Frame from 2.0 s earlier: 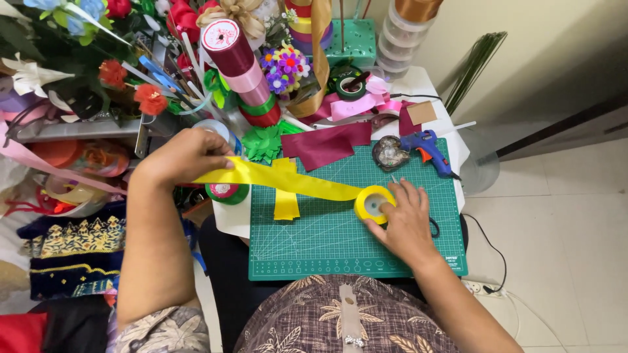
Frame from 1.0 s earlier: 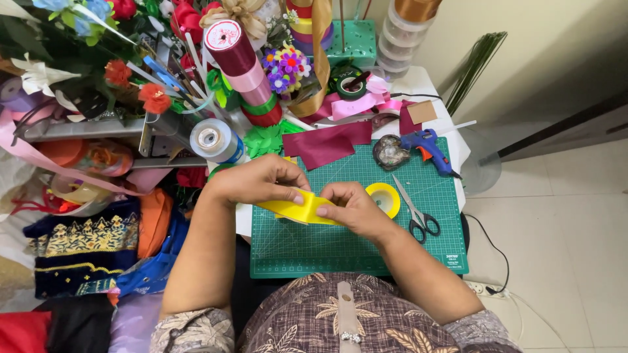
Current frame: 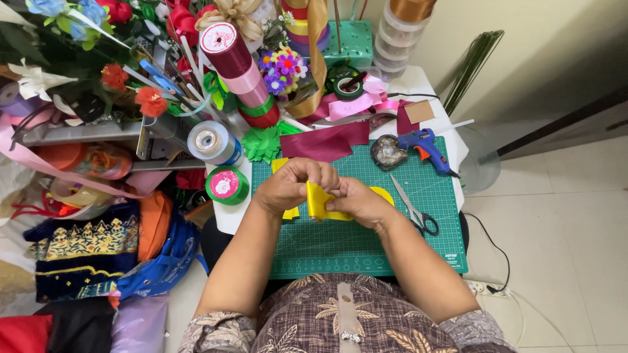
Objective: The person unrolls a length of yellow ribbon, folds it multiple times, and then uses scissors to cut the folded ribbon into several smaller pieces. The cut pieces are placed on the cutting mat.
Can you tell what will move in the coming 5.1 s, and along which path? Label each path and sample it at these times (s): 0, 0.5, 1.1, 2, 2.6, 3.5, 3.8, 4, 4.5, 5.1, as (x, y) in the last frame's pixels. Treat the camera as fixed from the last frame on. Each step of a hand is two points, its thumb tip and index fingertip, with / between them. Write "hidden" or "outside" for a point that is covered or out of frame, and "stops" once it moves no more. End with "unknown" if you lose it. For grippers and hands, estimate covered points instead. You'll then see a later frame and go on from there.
length of yellow ribbon: (317, 201) (308, 203) (325, 195) (329, 194) (328, 192) (306, 166) (312, 169) (330, 192) (319, 165) (313, 159)
left hand: (309, 191)/(314, 188) (293, 193)/(298, 189) (327, 226)/(337, 171) (342, 210)/(340, 176) (341, 212)/(341, 172) (254, 143)/(295, 121) (304, 170)/(282, 116) (340, 221)/(347, 168) (281, 155)/(328, 138) (262, 138)/(309, 123)
right hand: (323, 210)/(316, 190) (322, 213)/(318, 204) (332, 198)/(342, 200) (334, 198)/(342, 198) (340, 199)/(346, 195) (326, 189)/(330, 193) (334, 188)/(339, 194) (335, 192)/(341, 195) (336, 185)/(336, 184) (329, 186)/(330, 182)

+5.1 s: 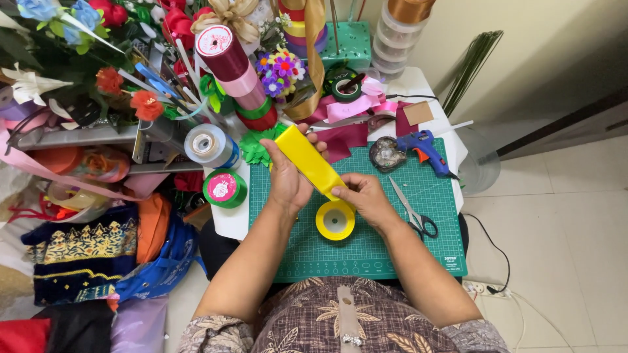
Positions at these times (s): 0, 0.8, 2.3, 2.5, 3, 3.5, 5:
length of yellow ribbon: (310, 163) (333, 186) (310, 157) (307, 155) (313, 161) (328, 186) (316, 199)
left hand: (259, 143)/(306, 126) (339, 211)/(344, 168) (268, 134)/(314, 125) (263, 132)/(308, 123) (266, 135)/(267, 129) (336, 210)/(340, 171) (327, 228)/(330, 180)
right hand: (327, 190)/(328, 186) (340, 191)/(341, 191) (326, 185)/(331, 188) (326, 182)/(328, 185) (335, 180)/(337, 184) (337, 185)/(338, 186) (367, 204)/(346, 204)

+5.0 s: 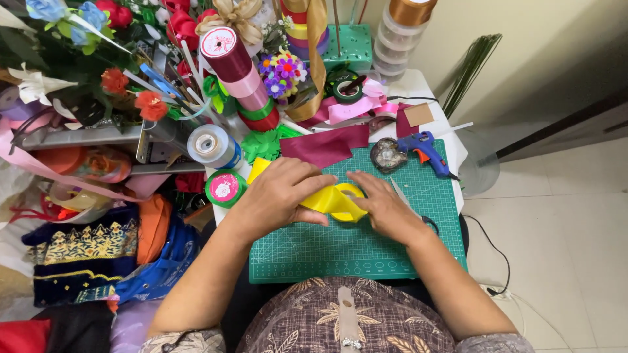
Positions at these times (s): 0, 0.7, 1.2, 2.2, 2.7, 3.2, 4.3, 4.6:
length of yellow ribbon: (319, 199) (322, 205) (325, 205) (311, 172) (302, 170) (310, 179) (304, 206) (301, 205)
black-handled scissors: (408, 204) (408, 204) (408, 204) (408, 204) (408, 204) (408, 204) (414, 217) (397, 230)
left hand: (331, 227)/(334, 180) (334, 235)/(336, 187) (334, 241)/(349, 187) (265, 153)/(312, 130) (250, 150)/(293, 126) (242, 135)/(243, 107) (325, 201)/(319, 202) (322, 198)/(317, 199)
right hand: (369, 205)/(348, 204) (350, 198)/(339, 194) (343, 210)/(339, 208) (343, 207)/(334, 201) (335, 188)/(329, 192) (340, 192)/(344, 201) (421, 239)/(429, 232) (401, 254)/(397, 247)

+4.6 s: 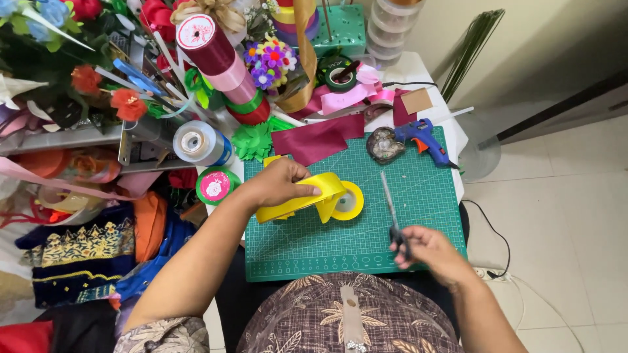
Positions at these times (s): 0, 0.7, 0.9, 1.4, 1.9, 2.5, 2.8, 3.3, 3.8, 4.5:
black-handled scissors: (394, 224) (341, 233) (339, 232) (340, 228) (339, 226) (341, 228) (341, 228) (340, 228) (340, 227) (398, 219)
left hand: (316, 192)/(311, 193) (315, 197)/(307, 199) (314, 198)/(307, 200) (314, 197)/(307, 199) (315, 198)/(307, 199) (316, 198)/(308, 199) (316, 197)/(308, 199) (318, 201)/(310, 202) (318, 201)/(309, 202) (287, 178)/(291, 178)
right hand: (399, 246)/(396, 239) (342, 257)/(340, 250) (339, 251)/(338, 246) (339, 249)/(339, 247) (339, 249)/(341, 249) (338, 247)/(343, 250) (337, 247)/(344, 251) (337, 246)/(344, 250) (337, 246)/(345, 251) (404, 235)/(404, 228)

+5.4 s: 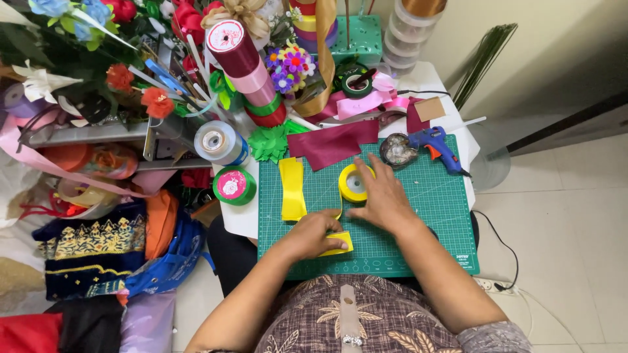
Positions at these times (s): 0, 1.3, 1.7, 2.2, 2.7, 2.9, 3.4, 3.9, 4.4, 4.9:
yellow ribbon roll: (356, 182) (350, 165) stops
length of yellow ribbon: (334, 244) (331, 222) (340, 212) (346, 216) (344, 219) (346, 219) (349, 222) (332, 218) (322, 214) (318, 212)
black-handled scissors: hidden hidden (430, 231) (430, 231) (430, 231) (430, 231) (430, 231) (407, 216) (416, 230) (384, 240)
left hand: (347, 243)/(342, 237) (350, 214)/(347, 209) (355, 200)/(350, 196) (361, 216)/(367, 199) (353, 211)/(366, 225) (352, 210)/(363, 226) (355, 210)/(365, 232) (329, 195)/(353, 222) (312, 192)/(333, 222) (306, 189)/(327, 223)
right hand: (351, 216)/(356, 159) (359, 174)/(359, 153) (352, 209)/(354, 203) (354, 206)/(356, 204) (357, 207)/(358, 206) (357, 208)/(356, 204) (357, 194)/(354, 190) (404, 238)/(407, 233) (423, 249)/(431, 244) (391, 254)/(379, 262)

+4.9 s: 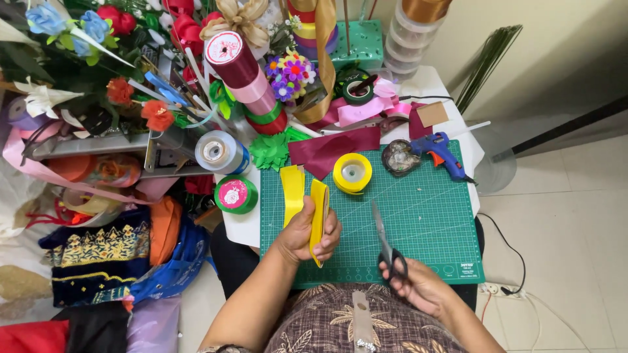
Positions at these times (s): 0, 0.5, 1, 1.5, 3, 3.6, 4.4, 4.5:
length of yellow ribbon: (318, 222) (326, 224) (324, 223) (328, 227) (347, 245) stops
black-handled scissors: (386, 249) (385, 255) (382, 258) (381, 257) (388, 259) (390, 260) (390, 270) (390, 270)
left hand: (307, 198)/(328, 232) (311, 203)/(339, 238) (310, 202)/(340, 238) (322, 213)/(344, 241) (344, 240)/(356, 268) (344, 245)/(354, 269) (343, 250)/(350, 270) (343, 252)/(350, 268)
right hand: (393, 262)/(382, 269) (407, 280)/(374, 287) (402, 283)/(374, 293) (406, 276)/(378, 292) (424, 282)/(378, 293) (429, 281)/(385, 297) (421, 290)/(399, 306) (420, 290)/(399, 305)

